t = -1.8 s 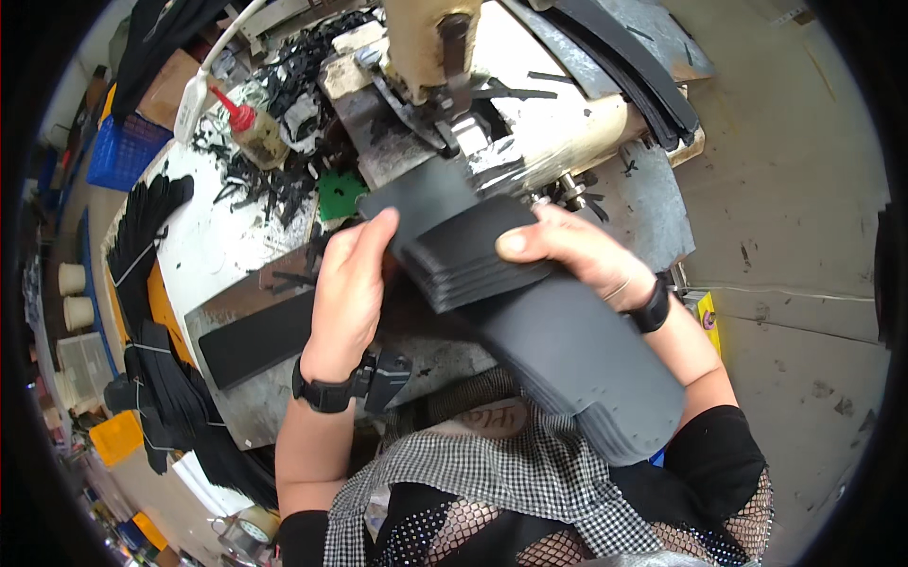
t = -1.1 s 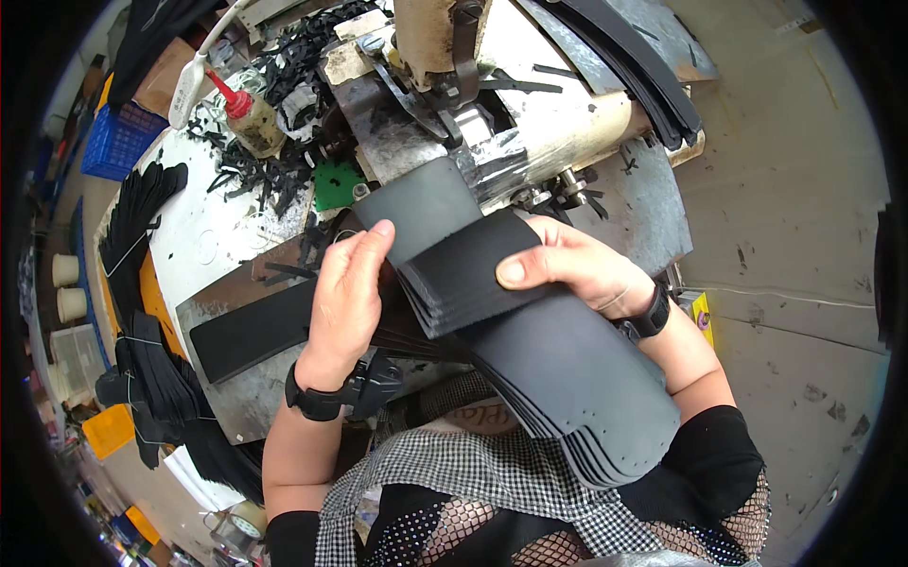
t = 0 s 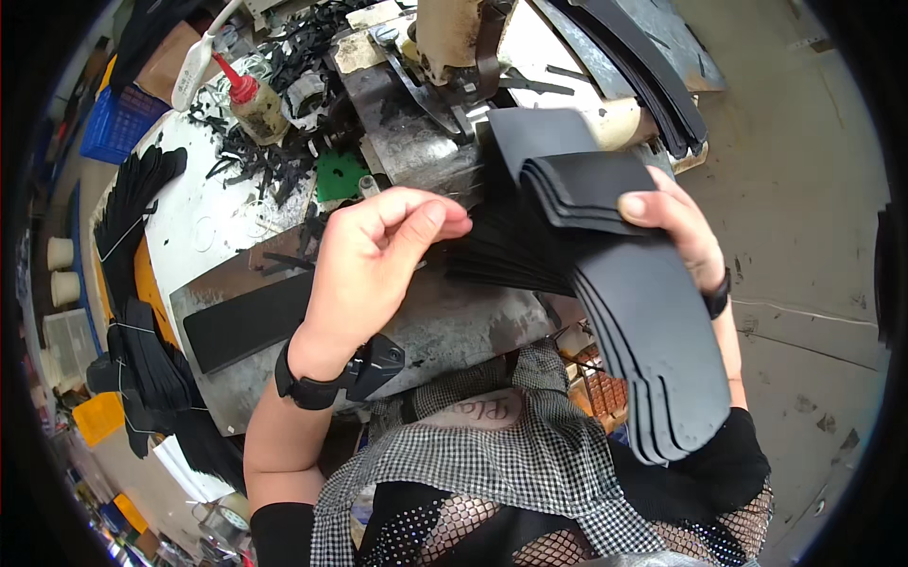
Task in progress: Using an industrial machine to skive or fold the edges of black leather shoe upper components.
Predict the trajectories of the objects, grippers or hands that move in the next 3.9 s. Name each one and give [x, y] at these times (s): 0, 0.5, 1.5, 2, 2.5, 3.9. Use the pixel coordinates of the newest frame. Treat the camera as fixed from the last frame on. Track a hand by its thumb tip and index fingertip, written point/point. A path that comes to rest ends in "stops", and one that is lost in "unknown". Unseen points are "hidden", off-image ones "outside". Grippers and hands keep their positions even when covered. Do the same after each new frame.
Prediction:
stack of black leather pieces: [610, 269] [531, 334] [554, 371] [532, 323] [622, 267] [625, 247]
left hand: [436, 209]/[452, 210] [384, 214]/[388, 267] [476, 359]/[509, 258] [396, 218]/[407, 256] [453, 220]/[467, 207] [284, 121]/[297, 107]
right hand: [608, 205]/[565, 195] [505, 284]/[471, 285] [537, 366]/[508, 342] [506, 280]/[480, 275] [608, 209]/[583, 201] [638, 311]/[665, 296]

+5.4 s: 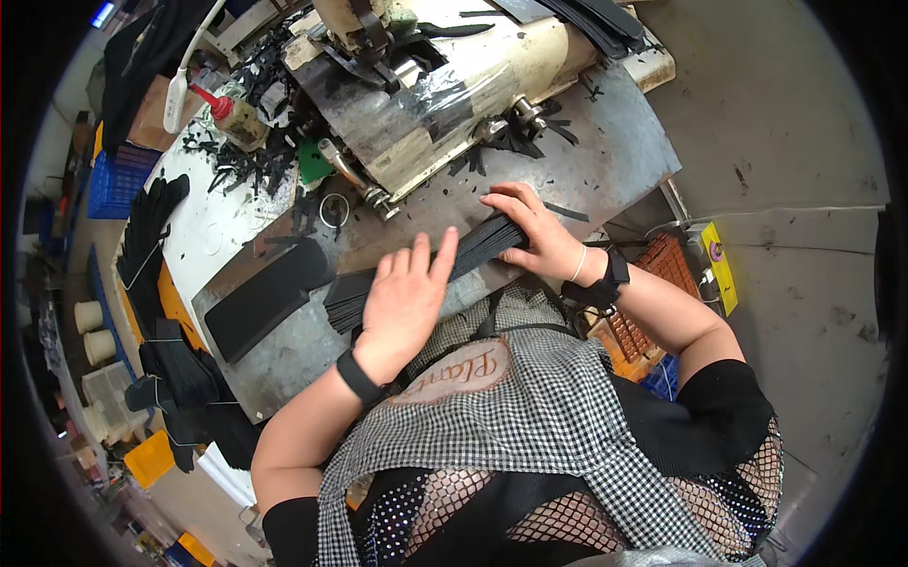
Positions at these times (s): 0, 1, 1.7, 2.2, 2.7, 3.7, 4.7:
stack of black leather pieces: [451, 262] [379, 235] [370, 210] [348, 208] [342, 211] [312, 218] [330, 204]
black leather shoe upper piece: hidden hidden [386, 149] outside outside hidden hidden
black leather shoe upper piece: hidden hidden hidden hidden hidden [446, 85] [546, 18]
left hand: [425, 279]/[445, 231] [366, 232]/[374, 209] [340, 165]/[342, 172] [330, 193]/[329, 207] [326, 180]/[318, 208] [335, 174]/[341, 170] [323, 180]/[330, 173]
right hand: [502, 255]/[485, 202] [475, 162]/[456, 112] [499, 81]/[478, 60] outside outside [563, 37]/[543, 19] [638, 17]/[635, 10]

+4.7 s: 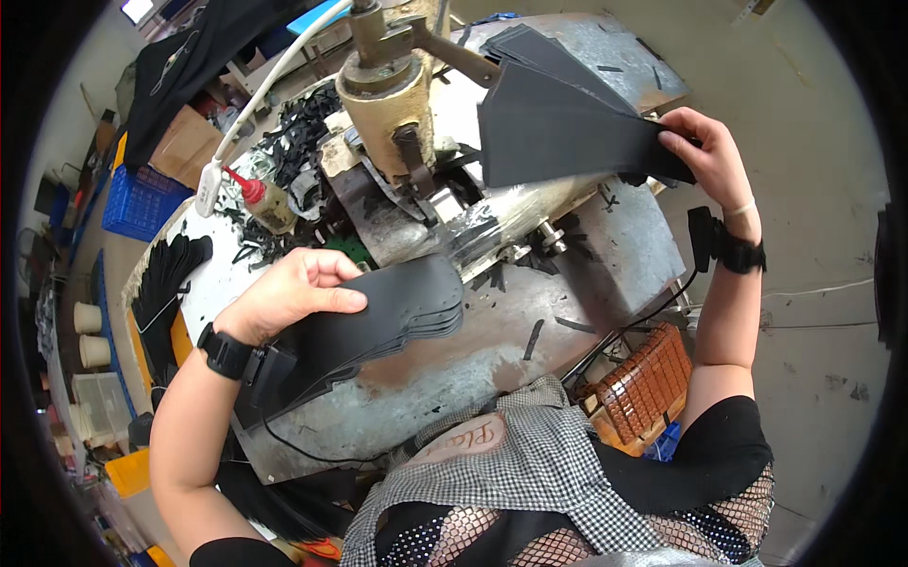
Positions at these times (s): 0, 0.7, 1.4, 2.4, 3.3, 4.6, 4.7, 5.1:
stack of black leather pieces: [366, 323] [373, 337] [408, 317] [354, 326] [370, 314] [360, 318] [377, 324] [363, 324]
black leather shoe upper piece: [575, 135] [591, 53] hidden hidden hidden hidden hidden hidden
black leather shoe upper piece: hidden hidden hidden [496, 214] [581, 43] hidden hidden hidden
black leather shoe upper piece: hidden hidden hidden hidden hidden [368, 288] [376, 284] [536, 191]
left hand: [360, 301]/[365, 291] [365, 323]/[365, 314] [376, 263]/[372, 276] [375, 295]/[384, 265] [365, 295]/[371, 285] [356, 291]/[365, 282] [365, 279]/[373, 274] [368, 298]/[382, 272]
right hand: [662, 136]/[660, 127] [635, 103]/[630, 71] [510, 243]/[484, 211] [599, 163]/[589, 143] [640, 96]/[628, 63] [605, 129]/[616, 92] [553, 204]/[544, 149] [634, 138]/[627, 121]

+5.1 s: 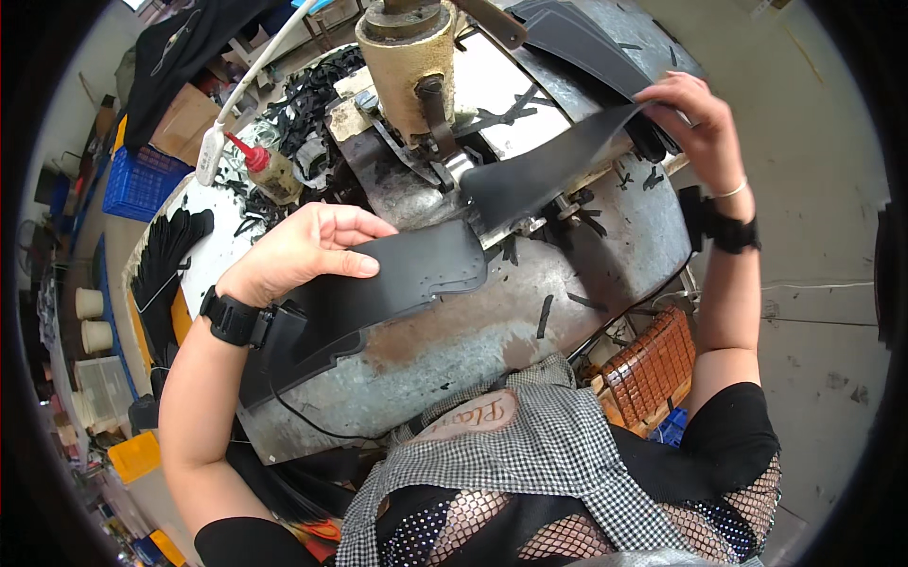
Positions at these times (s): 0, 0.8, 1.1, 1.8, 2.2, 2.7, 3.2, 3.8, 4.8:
stack of black leather pieces: [372, 295] [374, 290] [378, 294] [380, 291] [370, 294] [387, 296] [371, 288] [346, 300] [368, 287]
black leather shoe upper piece: hidden [603, 105] [588, 47] hidden hidden hidden hidden hidden hidden
black leather shoe upper piece: hidden hidden hidden [379, 251] [545, 164] [603, 59] hidden hidden hidden
black leather shoe upper piece: hidden hidden hidden hidden hidden [390, 253] [610, 71] hidden hidden
black leather shoe upper piece: hidden hidden hidden hidden hidden hidden hidden [495, 199] [587, 77]
left hand: [379, 268]/[393, 240] [379, 274]/[393, 239] [379, 275]/[391, 247] [371, 249]/[377, 245] [374, 274]/[388, 241] [374, 246]/[382, 242] [374, 270]/[383, 246] [386, 258]/[393, 232] [379, 269]/[387, 238]
right hand: [654, 115]/[647, 97] [659, 115]/[658, 100] [629, 111]/[644, 61] [541, 211]/[528, 147] [646, 120]/[640, 105] [566, 186]/[556, 128] [670, 97]/[666, 93] [609, 144]/[590, 120] [661, 107]/[664, 92]

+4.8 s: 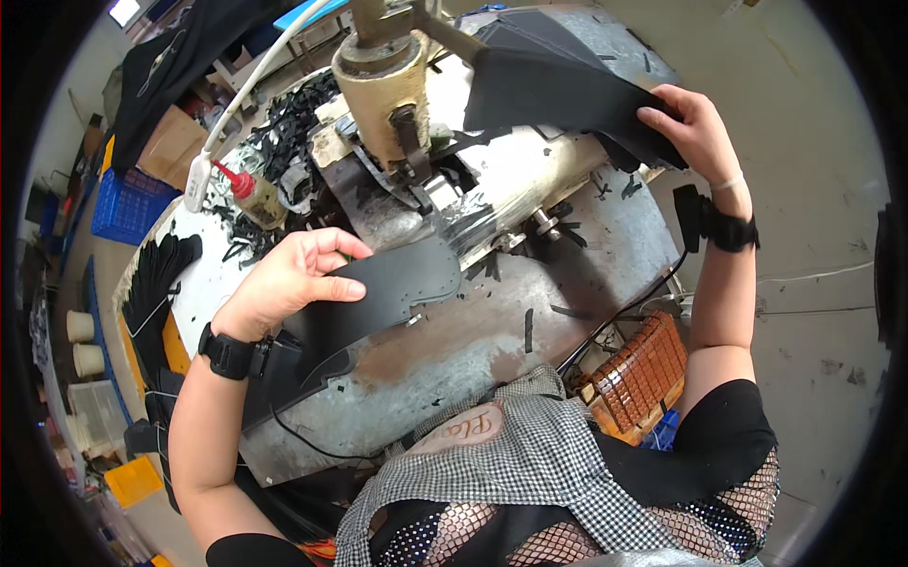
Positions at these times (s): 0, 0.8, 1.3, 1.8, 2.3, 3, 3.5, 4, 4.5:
black leather shoe upper piece: [560, 92] [570, 55] hidden hidden hidden hidden hidden hidden hidden
black leather shoe upper piece: hidden hidden [363, 283] [558, 118] [581, 67] hidden hidden hidden hidden
black leather shoe upper piece: hidden hidden hidden hidden [394, 277] [572, 57] [585, 66] stops
left hand: [364, 291]/[371, 260] [360, 299]/[368, 268] [355, 271]/[358, 263] [364, 283]/[369, 265] [386, 247]/[361, 235] [344, 301]/[332, 295] [321, 285]/[314, 282] [340, 255]/[339, 254] [370, 244]/[379, 223]
right hand: [635, 117]/[637, 102] [601, 77]/[618, 61] [532, 216]/[520, 175] [642, 105]/[637, 97] [515, 209]/[483, 182] [628, 91]/[633, 94] [670, 107]/[667, 116] [641, 105]/[631, 107] [642, 100]/[625, 98]

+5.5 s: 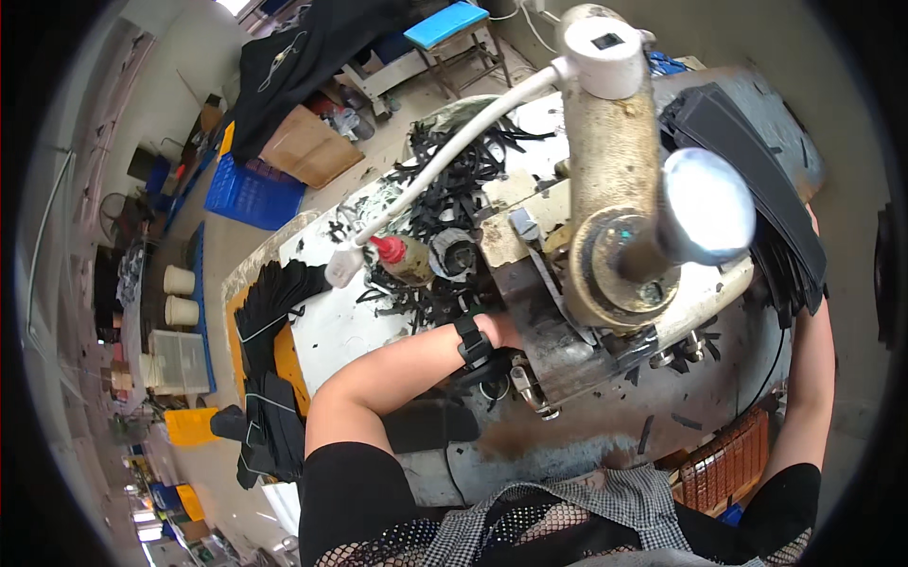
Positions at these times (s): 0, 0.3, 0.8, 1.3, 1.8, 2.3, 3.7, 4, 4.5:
bunch of black leather scraps: [457, 170] [457, 170] [457, 170] [457, 170] [457, 170] [457, 170] [474, 147] [453, 135] [421, 140]
left hand: [556, 328]/[576, 309] [555, 325]/[573, 307] [556, 328]/[573, 313] [568, 328]/[575, 327] [553, 336]/[566, 333] [537, 320]/[541, 285] [464, 130]/[464, 142] [491, 161]/[488, 162] [467, 134]/[470, 123]
right hand: [792, 199]/[781, 191] [787, 195]/[778, 188] [775, 187]/[766, 181] [774, 190]/[765, 185] [786, 194]/[778, 188] unknown

